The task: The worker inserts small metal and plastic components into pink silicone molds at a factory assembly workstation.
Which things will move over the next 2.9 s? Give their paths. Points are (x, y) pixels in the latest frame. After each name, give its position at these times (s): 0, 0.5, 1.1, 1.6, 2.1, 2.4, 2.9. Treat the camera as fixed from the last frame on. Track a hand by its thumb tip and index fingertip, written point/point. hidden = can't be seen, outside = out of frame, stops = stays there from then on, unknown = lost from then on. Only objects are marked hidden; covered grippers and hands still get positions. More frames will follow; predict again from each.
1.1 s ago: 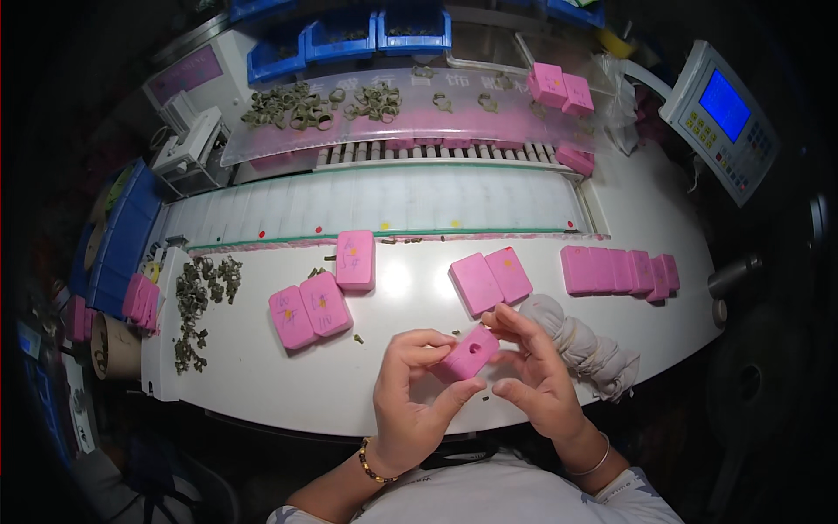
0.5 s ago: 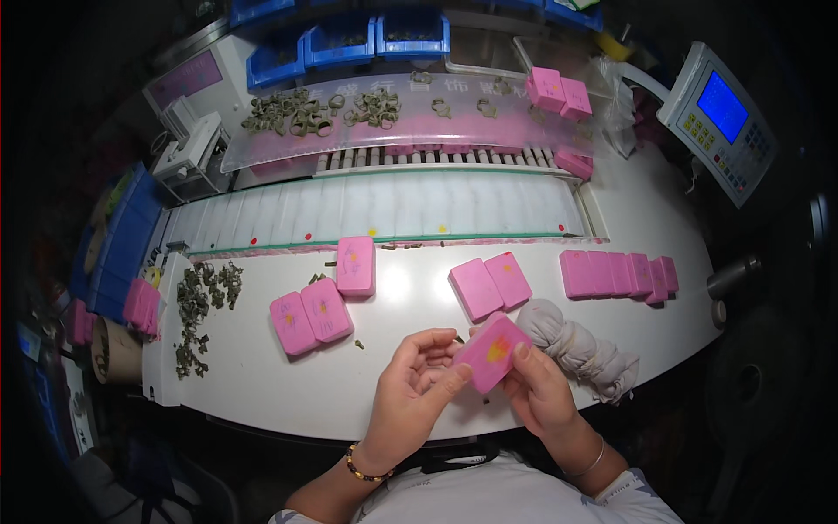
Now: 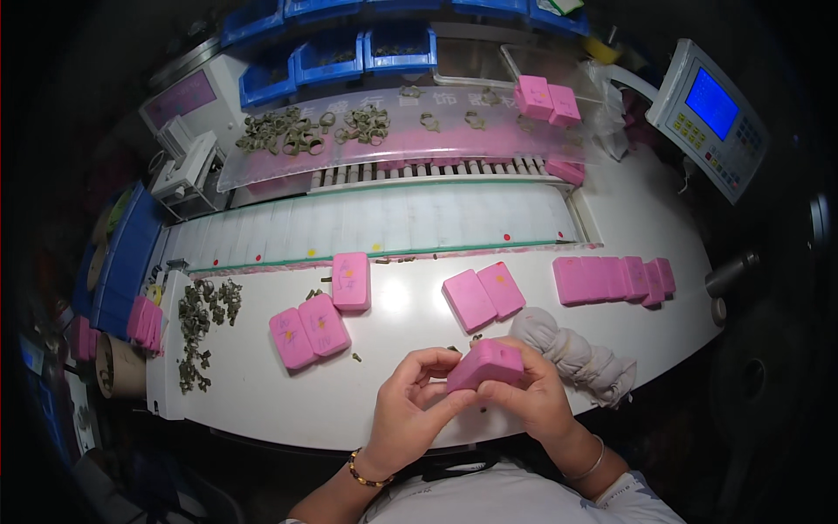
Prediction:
pink silicone mold: (486, 365) (495, 362) (494, 366) (494, 359) (401, 255) (306, 215) (293, 206)
left hand: (474, 395)/(459, 354) (465, 385)/(464, 356) (462, 386)/(461, 360) (487, 398)/(462, 371) (398, 287)/(379, 260) (317, 228)/(297, 218) (302, 222)/(283, 208)
right hand: (482, 391)/(478, 350) (484, 382)/(486, 340) (483, 385)/(484, 340) (483, 381)/(489, 332) (511, 348)/(515, 292) (602, 289)/(605, 248) (709, 207)/(722, 195)

